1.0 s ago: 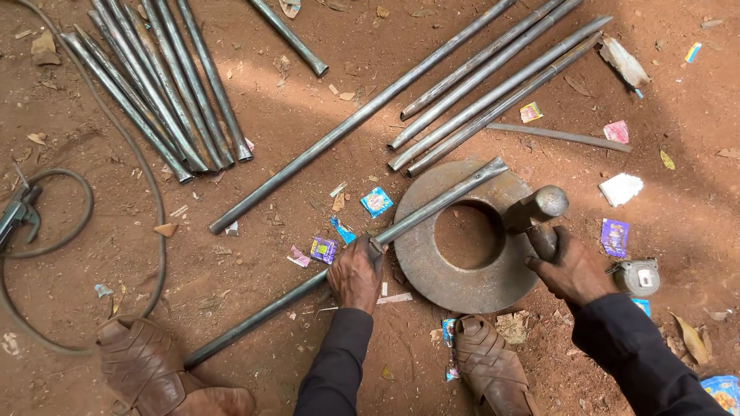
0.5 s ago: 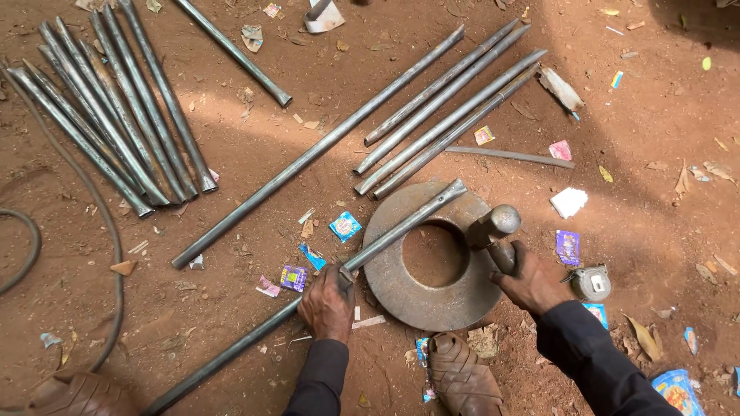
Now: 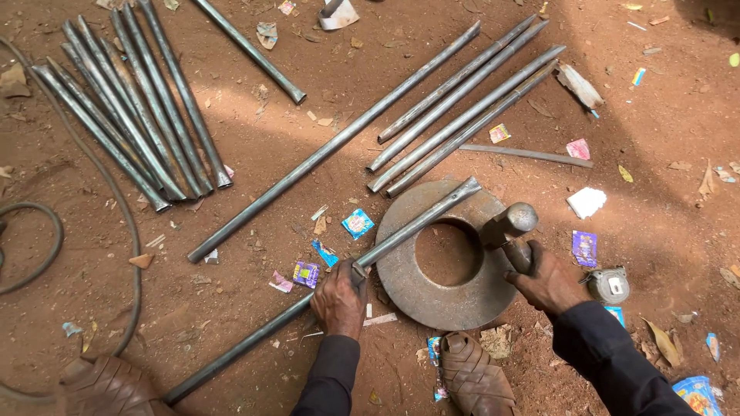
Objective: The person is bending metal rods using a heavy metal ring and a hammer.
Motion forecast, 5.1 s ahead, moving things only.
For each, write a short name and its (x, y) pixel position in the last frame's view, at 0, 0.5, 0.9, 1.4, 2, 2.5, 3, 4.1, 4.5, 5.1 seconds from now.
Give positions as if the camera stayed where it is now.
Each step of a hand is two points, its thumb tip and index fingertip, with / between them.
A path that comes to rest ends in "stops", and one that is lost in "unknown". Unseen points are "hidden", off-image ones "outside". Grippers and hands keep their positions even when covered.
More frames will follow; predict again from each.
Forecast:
short metal chisel: (357, 273) (358, 273) (350, 270) (352, 238) (354, 240) (352, 240) (357, 240) (340, 233) (349, 237) (352, 237)
left hand: (361, 277)/(349, 260) (363, 277)/(351, 265) (366, 264)/(357, 274) (335, 215)/(346, 241) (331, 216)/(345, 239) (341, 218)/(345, 245) (370, 239)/(356, 252) (343, 207)/(348, 230) (340, 208)/(345, 225) (347, 213)/(350, 235)

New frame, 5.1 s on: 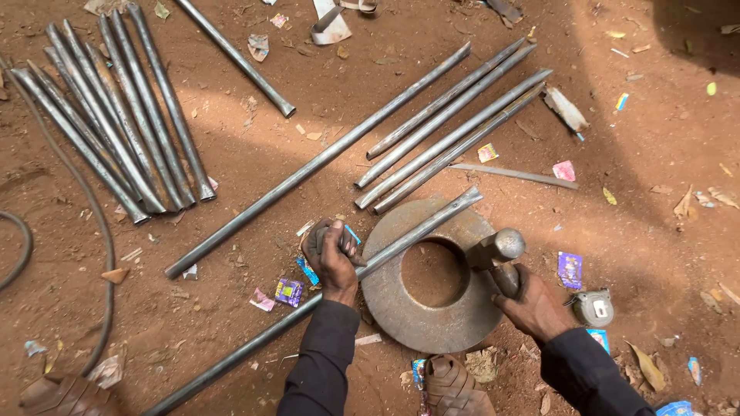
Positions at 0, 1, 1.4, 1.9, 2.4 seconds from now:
sledge hammer: (497, 259) (528, 171) (437, 219) (479, 248) (475, 249)
short metal chisel: (340, 248) (378, 247) (331, 226) (348, 264) (346, 265)
left hand: (335, 224)/(337, 246) (388, 242)/(384, 259) (349, 214)/(347, 230) (355, 273)/(343, 273) (357, 277)/(344, 273)
right hand: (496, 298)/(511, 271) (482, 225)/(483, 214) (438, 276)/(431, 230) (463, 293)/(476, 259) (466, 299)/(476, 256)

